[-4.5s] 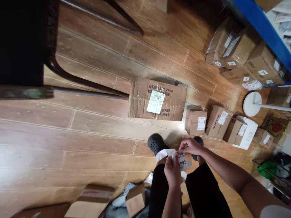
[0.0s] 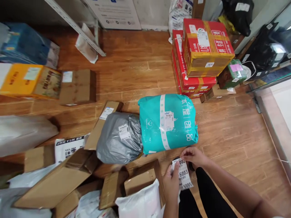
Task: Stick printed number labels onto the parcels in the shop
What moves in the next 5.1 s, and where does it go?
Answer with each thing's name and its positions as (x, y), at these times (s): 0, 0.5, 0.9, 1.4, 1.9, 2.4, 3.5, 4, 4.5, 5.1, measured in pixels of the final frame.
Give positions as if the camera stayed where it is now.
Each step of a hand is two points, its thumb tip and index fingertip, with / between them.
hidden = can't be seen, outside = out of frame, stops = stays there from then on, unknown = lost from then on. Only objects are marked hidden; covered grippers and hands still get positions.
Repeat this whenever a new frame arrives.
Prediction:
white label backing strip: (183, 176) (183, 153) (185, 155) (190, 180) (194, 184) (193, 187) (143, 194) (144, 211) (135, 207) (120, 201)
number label 6002: (181, 163) (182, 144) (183, 146) (187, 169) (192, 154) (195, 147) hidden hidden hidden hidden
number label 6003: (183, 174) (186, 148) (187, 150) (188, 173) (191, 174) (187, 179) (129, 190) (126, 169) (119, 169) (107, 169)
number label 6005: (186, 185) (189, 159) (189, 162) (193, 185) (199, 184) (197, 187) (143, 194) hidden hidden (116, 196)
left hand: (180, 160)/(179, 163) (187, 146)/(183, 146) (187, 149)/(183, 148) (186, 171)/(187, 176) (192, 178)/(192, 187) (190, 182)/(193, 189) (133, 189)/(141, 196) outside unknown
right hand: (180, 160)/(180, 158) (183, 138)/(182, 139) (183, 146)/(183, 144) (187, 167)/(186, 166) (194, 153)/(193, 154) (191, 145)/(192, 147) (140, 186)/(144, 181) (131, 163)/(133, 165) unknown

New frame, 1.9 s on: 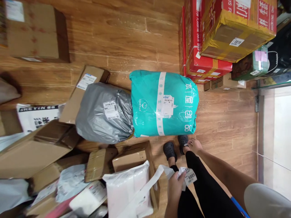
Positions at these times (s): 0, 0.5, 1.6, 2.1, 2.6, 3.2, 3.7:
white label backing strip: (186, 177) (185, 180) (131, 185) (131, 194) (121, 193) (103, 192) (109, 180)
number label 6002: (187, 145) (190, 137) hidden hidden hidden hidden hidden
number label 6003: (187, 171) (182, 174) (114, 185) (113, 149) (103, 150) (86, 151) (86, 151)
number label 6005: (191, 177) (189, 180) (131, 187) hidden hidden (97, 186) (104, 169)
left hand: (185, 170)/(183, 179) (183, 175)/(185, 180) (119, 181)/(129, 187) (126, 203)/(136, 206) unknown
right hand: (189, 144)/(188, 145) (186, 135)/(187, 137) (127, 176)/(133, 171) (119, 144)/(120, 145) unknown

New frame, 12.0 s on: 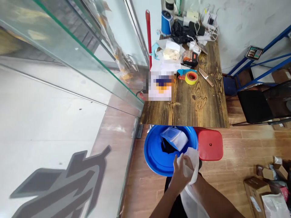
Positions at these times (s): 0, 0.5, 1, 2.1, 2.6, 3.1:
white label backing strip: (191, 168) (166, 146) (157, 151) hidden hidden hidden
white plastic container: (175, 138) (172, 132) (173, 138) (210, 215) (236, 206) (277, 209)
black plastic bag: (167, 147) (167, 147) (167, 147) (167, 147) (187, 131) (167, 139)
left hand: (191, 175)/(183, 155) (160, 149)/(164, 146) (165, 155)/(166, 153) unknown

